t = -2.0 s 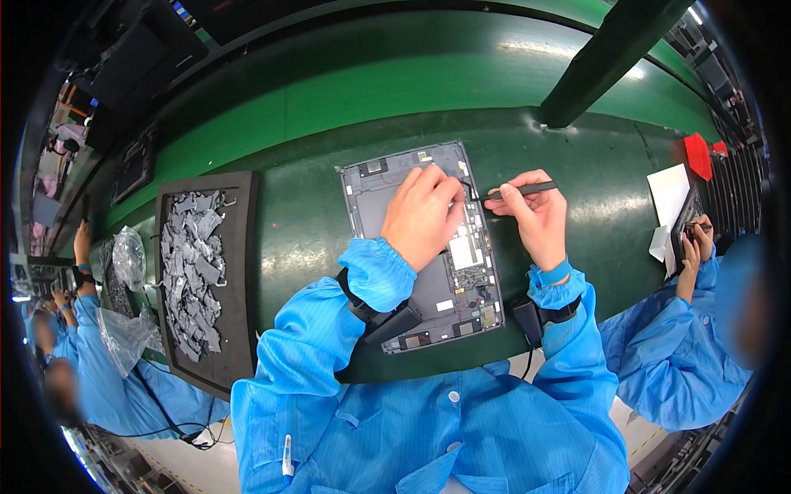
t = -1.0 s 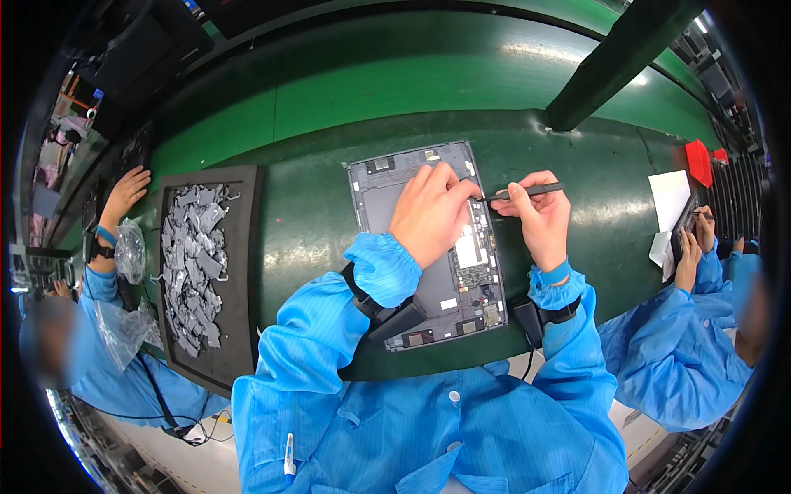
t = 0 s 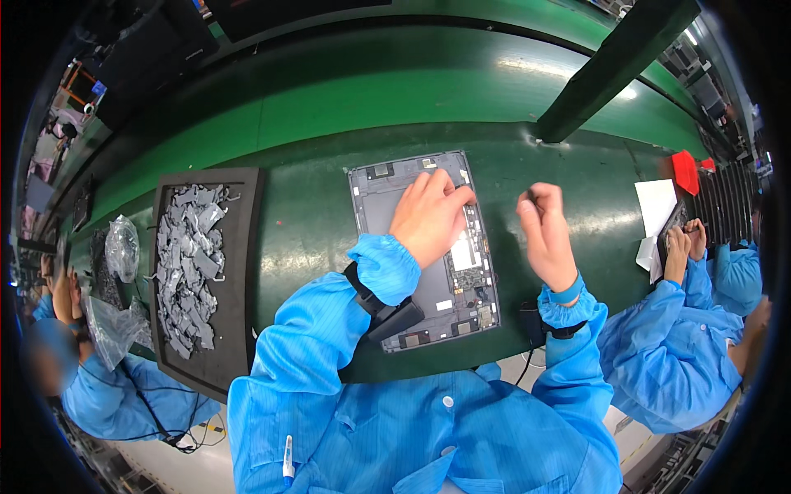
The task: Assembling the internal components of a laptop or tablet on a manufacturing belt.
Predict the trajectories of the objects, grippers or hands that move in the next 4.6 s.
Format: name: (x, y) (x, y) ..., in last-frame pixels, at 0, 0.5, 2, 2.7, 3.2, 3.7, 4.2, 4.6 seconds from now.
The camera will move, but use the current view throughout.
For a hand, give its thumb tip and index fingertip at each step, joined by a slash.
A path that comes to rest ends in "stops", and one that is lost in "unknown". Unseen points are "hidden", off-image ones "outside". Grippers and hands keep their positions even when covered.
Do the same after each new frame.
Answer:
open gray tablet chassis: (423, 251) (423, 251) (405, 155) (291, 65) stops
black tweezers: (531, 198) (509, 198) (517, 207) (448, 81) (448, 129) (430, 156) stops
left hand: (457, 210)/(469, 202) (458, 210)/(468, 200) (330, 128)/(344, 129) (426, 157)/(438, 162) (491, 253)/(471, 253) (486, 249)/(464, 263) stops
right hand: (522, 205)/(525, 192) (492, 211)/(485, 200) (504, 172)/(491, 180) (422, 58)/(415, 72) (431, 123)/(431, 119) (428, 158)/(428, 150) (425, 149)/(429, 143) (424, 151)/(428, 146)

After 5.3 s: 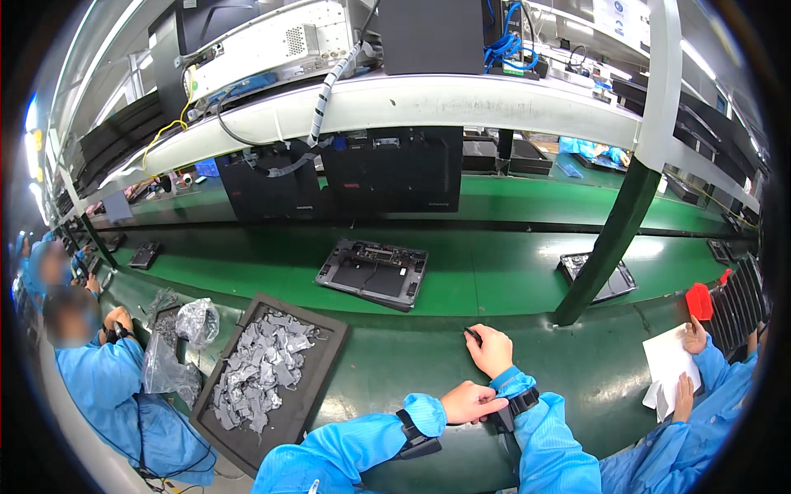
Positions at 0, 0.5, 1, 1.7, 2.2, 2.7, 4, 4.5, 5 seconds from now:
black tweezers: (475, 336) (476, 334) (479, 320) (460, 329) (459, 332) (452, 339) (452, 330) (450, 336) (448, 342)
left hand: (505, 402)/(486, 413) (504, 393)/(494, 408) (499, 384)/(487, 408) (500, 386)/(496, 404) (499, 386)/(494, 406) (499, 387)/(494, 407) (501, 394)/(494, 409) stops
right hand: (468, 335)/(472, 331) (470, 333)/(473, 328) (472, 336)/(470, 327) (471, 330)/(466, 324) (469, 336)/(456, 331) (470, 330)/(458, 344) (463, 335)/(458, 341) (460, 338)/(454, 344) (453, 347)/(449, 348)

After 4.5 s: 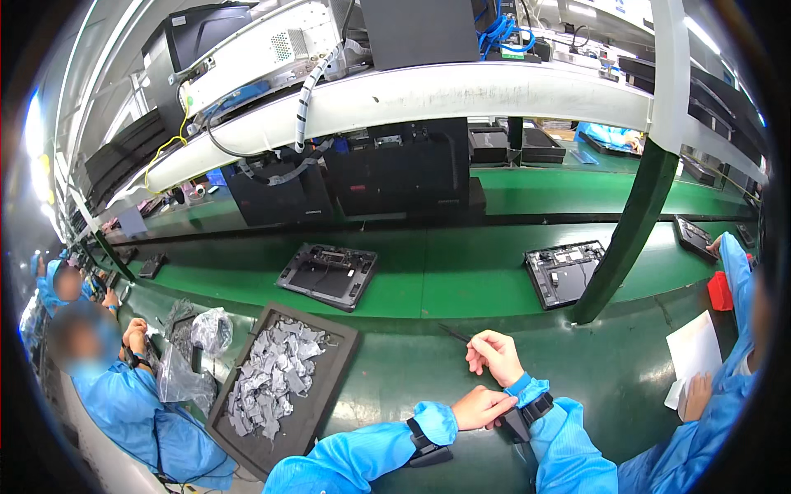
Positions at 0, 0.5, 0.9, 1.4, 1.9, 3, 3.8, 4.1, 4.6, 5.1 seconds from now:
open gray tablet chassis: (569, 273) (569, 273) (569, 273) (569, 273) (569, 273) (485, 324) (478, 400) stops
black tweezers: (463, 338) (461, 344) (461, 346) (539, 336) (537, 411) (552, 416) (517, 449) (518, 444) stops
left hand: (515, 399)/(508, 414) (517, 399)/(508, 414) (518, 402)/(511, 415) (515, 396)/(506, 412) (502, 298)/(506, 304) (421, 277)/(424, 277) (497, 420)/(498, 416) (487, 444)/(494, 435) (476, 460)/(498, 442) (475, 461)/(499, 440)
right hand: (474, 341)/(468, 347) (466, 350)/(463, 351) (478, 339)/(469, 334) (525, 327)/(526, 330) (537, 414)/(535, 405) (546, 410)/(546, 405) (516, 448)/(511, 443) (516, 444)/(515, 437) (514, 447)/(513, 439) (513, 445)/(512, 432)

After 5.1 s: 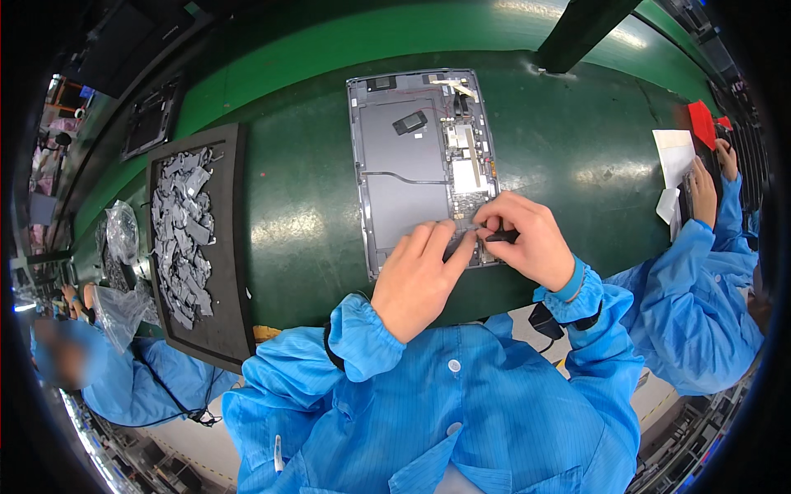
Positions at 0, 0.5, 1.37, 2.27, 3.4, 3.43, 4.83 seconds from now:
black tweezers: (499, 237) (518, 238) (515, 216) hidden (523, 170) (519, 165) (483, 133)
left hand: (444, 268)/(470, 234) (446, 255)/(482, 230) (460, 275)/(480, 229) (456, 277)/(463, 227) (364, 223)/(345, 184) (353, 220)/(335, 184) (344, 123)/(349, 103)
right hand: (489, 239)/(486, 220) (499, 241)/(509, 225) (527, 222)/(524, 208) (514, 237)/(498, 227) (490, 162)/(495, 177) (494, 158)/(499, 177) (472, 135)/(481, 121)

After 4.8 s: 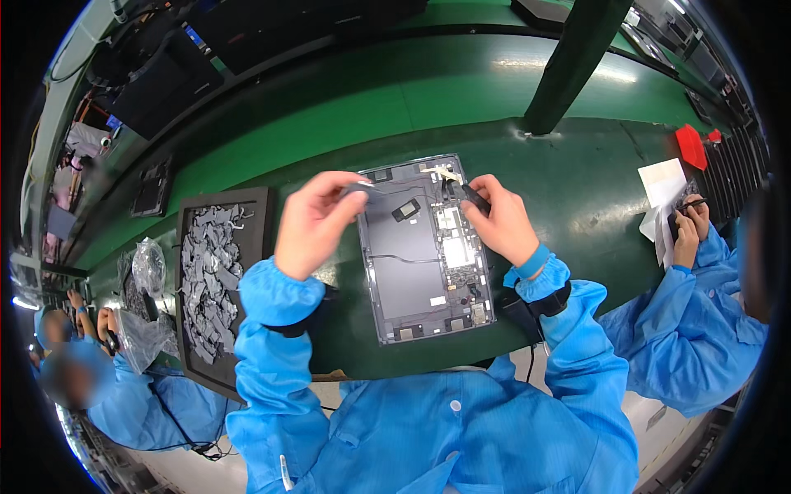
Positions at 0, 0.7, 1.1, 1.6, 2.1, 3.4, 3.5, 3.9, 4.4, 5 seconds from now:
black tweezers: (476, 199) (481, 196) (510, 196) (502, 193) (500, 195) (500, 193) (501, 193) (502, 194) (501, 194) hidden
small gray part with cable: (360, 191) (428, 179) (436, 179) (428, 197) (441, 208) (445, 209) stops
left hand: (359, 196)/(363, 179) (428, 169)/(426, 155) (436, 168)/(436, 145) (435, 194)/(437, 188) (444, 212)/(448, 204) (451, 211)/(451, 204) (452, 211)/(451, 204) unknown
right hand: (466, 201)/(475, 188) (464, 204)/(474, 193) (512, 174)/(499, 184) (489, 193)/(486, 188) stops

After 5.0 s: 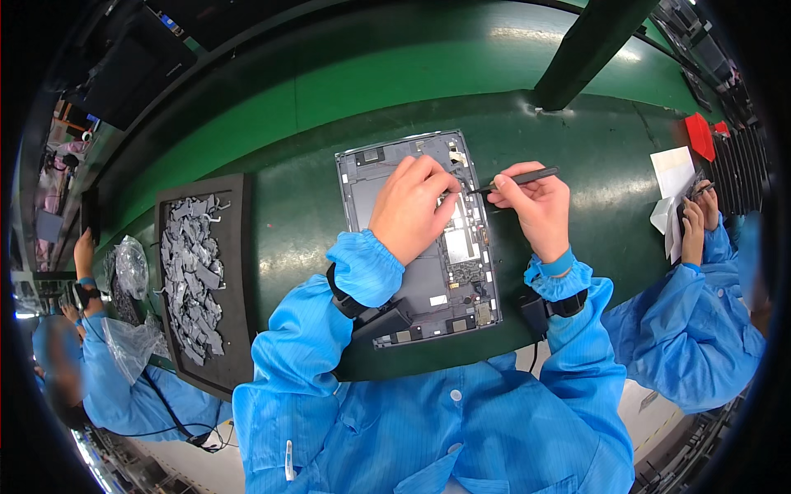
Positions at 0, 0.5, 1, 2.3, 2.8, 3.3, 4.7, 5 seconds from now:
small gray part with cable: (450, 191) (450, 192) (452, 190) (458, 181) stops

